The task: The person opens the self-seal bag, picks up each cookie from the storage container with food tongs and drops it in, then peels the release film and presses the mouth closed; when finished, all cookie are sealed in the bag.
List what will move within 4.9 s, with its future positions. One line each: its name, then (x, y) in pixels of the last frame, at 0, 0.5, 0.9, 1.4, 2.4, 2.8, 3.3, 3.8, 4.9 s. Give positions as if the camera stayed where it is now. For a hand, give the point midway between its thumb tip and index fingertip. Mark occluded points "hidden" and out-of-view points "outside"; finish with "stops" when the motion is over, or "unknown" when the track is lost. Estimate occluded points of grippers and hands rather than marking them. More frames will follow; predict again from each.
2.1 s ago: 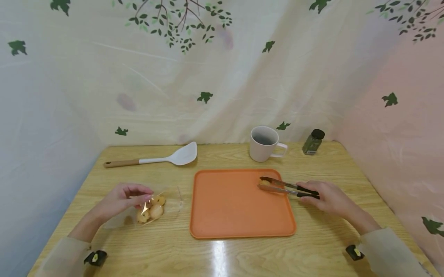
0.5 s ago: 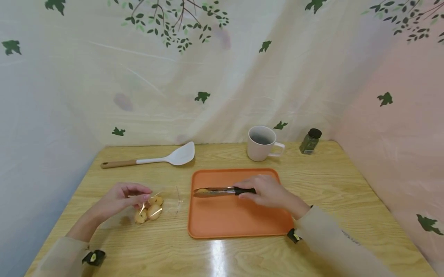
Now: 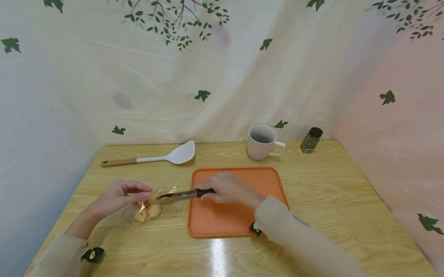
metal food tongs with black handles: (186, 195) (170, 193) (166, 192) (164, 192) (201, 189) (230, 182) (278, 177) (309, 175) (324, 192)
small round golden cookie: (163, 199) (145, 195) (157, 196) (171, 198) stops
right hand: (199, 196) (188, 195) (185, 192) (182, 192) (211, 189) (242, 183) (287, 182) (317, 182) (327, 192)

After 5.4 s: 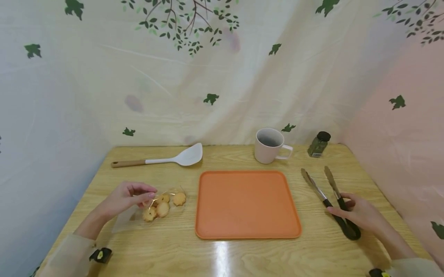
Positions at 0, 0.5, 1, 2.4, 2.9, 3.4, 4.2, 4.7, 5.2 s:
clear self-seal bag of cookies: (159, 207) (159, 207) (159, 206) (160, 208) (160, 205) (164, 204) (183, 187) (212, 183) (233, 192)
small round golden cookie: (179, 199) (179, 199) (179, 199) (179, 199) (178, 200) (180, 202) (197, 181) (227, 177) hidden
left hand: (155, 194) (156, 193) (156, 190) (185, 186) (180, 185) (174, 179) (173, 163) (186, 161) (208, 170)
right hand: (336, 200) (338, 200) (337, 196) (175, 237) (170, 229) (174, 208) (201, 178) (235, 167) (256, 170)

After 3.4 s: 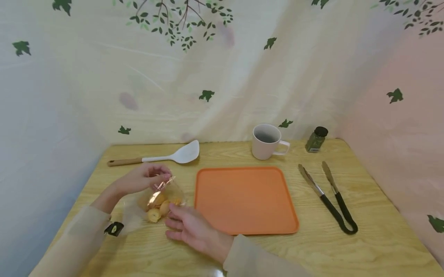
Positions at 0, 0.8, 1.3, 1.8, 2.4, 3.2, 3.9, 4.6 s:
clear self-seal bag of cookies: (160, 202) (178, 185) (207, 181) (228, 190) (240, 197) (242, 197) (239, 200) (237, 202)
small round golden cookie: (176, 201) (191, 180) (220, 175) hidden hidden hidden hidden hidden
left hand: (170, 178) (168, 162) (180, 159) (203, 168) (218, 184) (221, 179) (229, 178) (232, 182)
right hand: (170, 207) (197, 176) (230, 165) (252, 168) (260, 174) (264, 167) (237, 173) (235, 178)

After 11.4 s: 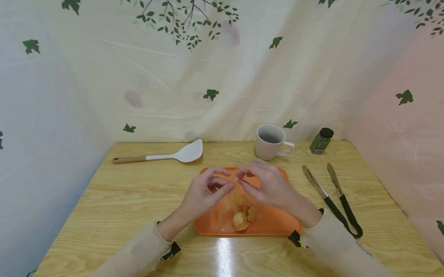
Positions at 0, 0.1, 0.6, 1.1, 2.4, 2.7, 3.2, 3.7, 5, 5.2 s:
right hand: (239, 180) (238, 181) (239, 179) (238, 183) (240, 181) (242, 178) (244, 179) (248, 182) (252, 184) (251, 184)

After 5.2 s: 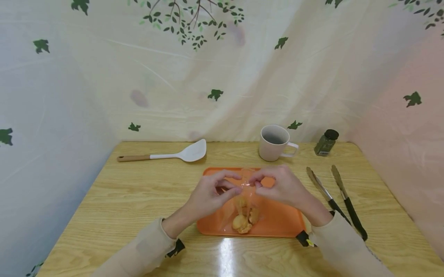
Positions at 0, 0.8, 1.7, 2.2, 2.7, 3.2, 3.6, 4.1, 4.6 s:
left hand: (242, 187) (244, 186) (242, 181) (241, 180) (241, 178) (238, 176) (240, 181) stops
right hand: (254, 184) (253, 181) (250, 179) (248, 178) (248, 172) (246, 173) (241, 176) stops

